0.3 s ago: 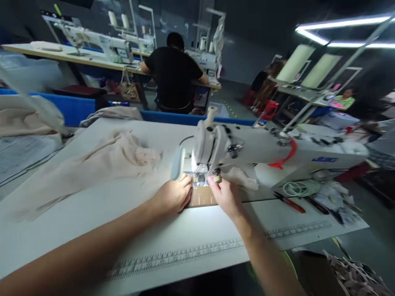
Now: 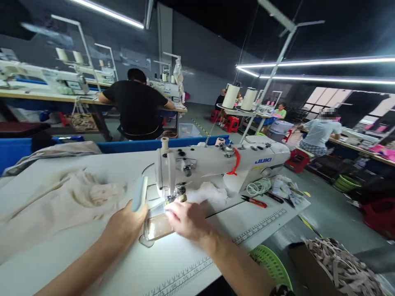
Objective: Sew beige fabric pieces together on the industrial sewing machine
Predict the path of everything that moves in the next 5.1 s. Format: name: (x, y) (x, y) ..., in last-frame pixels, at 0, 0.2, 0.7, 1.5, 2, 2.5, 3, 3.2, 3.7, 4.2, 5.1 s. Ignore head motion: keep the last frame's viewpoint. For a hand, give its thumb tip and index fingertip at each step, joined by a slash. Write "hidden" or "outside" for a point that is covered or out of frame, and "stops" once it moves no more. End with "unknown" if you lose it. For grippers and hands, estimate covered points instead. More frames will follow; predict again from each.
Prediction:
sheer beige fabric piece: (114, 215) (111, 222) (66, 292) (66, 292) (66, 292) (66, 292) (66, 292) (66, 292) (66, 292) hidden hidden
sheer beige fabric piece: hidden hidden hidden (66, 212) (54, 215) (42, 293) (74, 256) (81, 252) (89, 247) (83, 253) (89, 251)
small white fabric piece: (159, 209) (160, 211) (163, 216) (167, 224) (156, 244) (156, 234) (156, 231) (158, 231) (165, 222) (165, 224) (168, 215)
left hand: (137, 216)/(140, 222) (146, 226)/(139, 237) unknown
right hand: (169, 213)/(165, 211) (146, 240)/(147, 226) (161, 232)/(158, 237) (172, 225)/(169, 231) (169, 232)/(170, 238) (175, 228)/(168, 228) (161, 235)/(160, 227) (164, 235)/(163, 227) (174, 223)/(174, 227) (171, 228)/(168, 227) (175, 220)/(173, 220)

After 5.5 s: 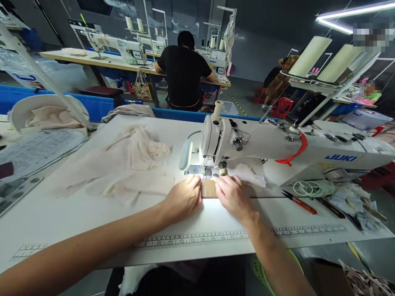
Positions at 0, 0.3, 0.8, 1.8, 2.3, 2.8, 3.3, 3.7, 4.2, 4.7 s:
sheer beige fabric piece: hidden hidden hidden hidden (136, 214) (16, 290) (130, 281) hidden hidden hidden
sheer beige fabric piece: (143, 186) (144, 186) (143, 185) (142, 186) (133, 188) (46, 266) (139, 275) hidden hidden hidden
small white fabric piece: (209, 177) (209, 176) (209, 176) (209, 176) (178, 192) outside (171, 274) hidden hidden hidden
small white fabric piece: hidden hidden hidden hidden hidden hidden hidden (243, 175) (245, 170) (211, 190)
left hand: (201, 191)/(200, 189) (202, 190)/(200, 190) (201, 188)/(199, 188) (200, 186)/(202, 183) (175, 181)/(171, 184) outside (131, 270)/(125, 276) outside (242, 170)/(242, 166) (201, 183)/(198, 189)
right hand: (217, 183)/(212, 183) (218, 183)/(211, 181) (218, 173)/(216, 179) (220, 172)/(221, 182) (154, 258)/(163, 209) (182, 281)/(182, 290) (185, 278)/(183, 274) (254, 180)/(250, 180) (253, 174)/(252, 175) (251, 178)/(251, 179)

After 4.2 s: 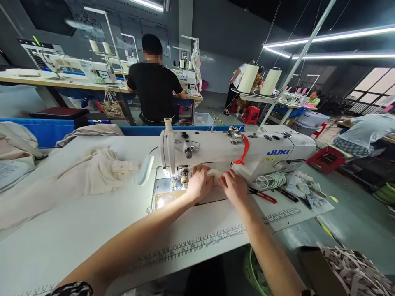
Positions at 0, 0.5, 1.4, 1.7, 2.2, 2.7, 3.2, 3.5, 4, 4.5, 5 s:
small white fabric piece: (214, 175) (179, 200) (161, 201) (167, 199) (166, 200) (166, 199) (165, 199) (168, 195) (176, 187) (178, 188) (179, 187)
sheer beige fabric piece: hidden hidden (86, 191) (81, 211) (121, 221) (122, 225) (124, 224) (128, 206) (134, 197) (135, 199) (137, 196)
left hand: (210, 176)/(211, 172) (168, 195)/(167, 202) (104, 184)/(103, 189) (123, 191)/(123, 195) (160, 197)/(157, 200) (161, 196)/(159, 200) (161, 195)/(159, 199) (156, 210)/(166, 206) (165, 204)/(169, 200) (168, 202)/(172, 201) (168, 204)/(169, 200)
right hand: (221, 177)/(221, 179) (220, 182)/(221, 183) (163, 200)/(164, 203) (172, 196)/(171, 197) (165, 209)/(168, 207) (170, 207)/(168, 202) (168, 206)/(165, 201) (168, 206)/(167, 204) (185, 189)/(183, 188) (185, 190)/(183, 189) (187, 178)/(189, 184)

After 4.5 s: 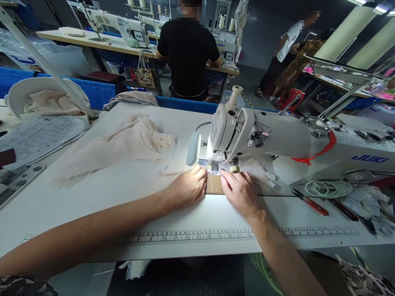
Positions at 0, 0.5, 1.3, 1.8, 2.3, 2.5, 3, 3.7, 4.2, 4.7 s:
small white fabric piece: (215, 172) (216, 172) (217, 171) (201, 180) (196, 184) (193, 185) (195, 182) (194, 196) (202, 188) (201, 189)
sheer beige fabric piece: (173, 173) (175, 171) (174, 170) (160, 184) (142, 192) (138, 195) (138, 193) (123, 224) (122, 209) (122, 209)
left hand: (205, 185)/(206, 183) (204, 186)/(203, 182) (204, 180)/(204, 176) (176, 175)/(180, 182) (177, 181)/(176, 190) (175, 182)/(175, 190) (177, 181)/(177, 187) (158, 184)/(157, 189) (153, 155)/(155, 159) (154, 154)/(156, 158)
right hand: (223, 176)/(220, 175) (228, 164)/(227, 171) (229, 167)/(229, 176) (207, 186)/(203, 188) (206, 184)/(200, 179) (204, 187)/(198, 181) (204, 187)/(201, 182) (200, 187)/(198, 192) (222, 184)/(214, 183) (224, 193)/(214, 187)

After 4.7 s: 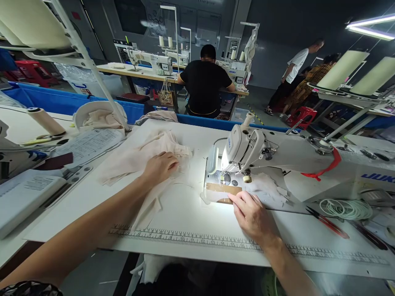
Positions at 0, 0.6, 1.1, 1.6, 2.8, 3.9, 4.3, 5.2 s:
small white fabric piece: (216, 197) (217, 195) (213, 194) (217, 194) (221, 188) (221, 187) (227, 182) (230, 182)
sheer beige fabric piece: (159, 158) (164, 156) (164, 153) hidden (174, 181) (171, 187) (169, 184) (168, 184)
right hand: (237, 202)/(228, 196) (239, 205)/(227, 198) (233, 208)/(231, 205) (231, 206)/(229, 204) (228, 196)/(223, 198) (226, 197)/(220, 193) (240, 185)/(233, 181) (239, 176)/(239, 184)

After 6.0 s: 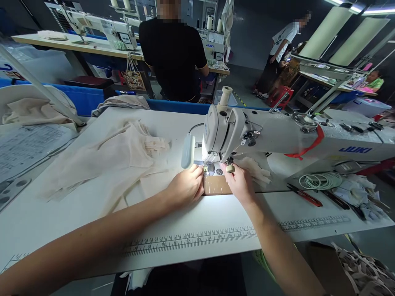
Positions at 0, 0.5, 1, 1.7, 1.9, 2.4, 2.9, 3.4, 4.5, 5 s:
small white fabric piece: (213, 173) (190, 177) outside (177, 266) hidden hidden hidden hidden hidden hidden
sheer beige fabric piece: hidden (155, 196) (81, 228) hidden hidden hidden hidden hidden hidden hidden
sheer beige fabric piece: (141, 185) (139, 181) (93, 217) hidden hidden hidden hidden hidden hidden hidden
small white fabric piece: hidden hidden hidden hidden hidden (251, 166) (254, 168) (194, 179) (198, 183) (203, 180)
sheer beige fabric piece: hidden hidden hidden hidden hidden hidden hidden hidden (148, 196) (159, 202)
left hand: (202, 182)/(201, 180) (181, 162)/(183, 162) (127, 241)/(116, 254) unknown
right hand: (223, 165)/(225, 175) (189, 201)/(185, 186) outside (195, 275)/(193, 271) (244, 252)/(237, 251) (253, 168)/(252, 169) (254, 172)/(255, 173) (256, 173)/(257, 175) (202, 191)/(201, 183) (207, 191)/(204, 185)

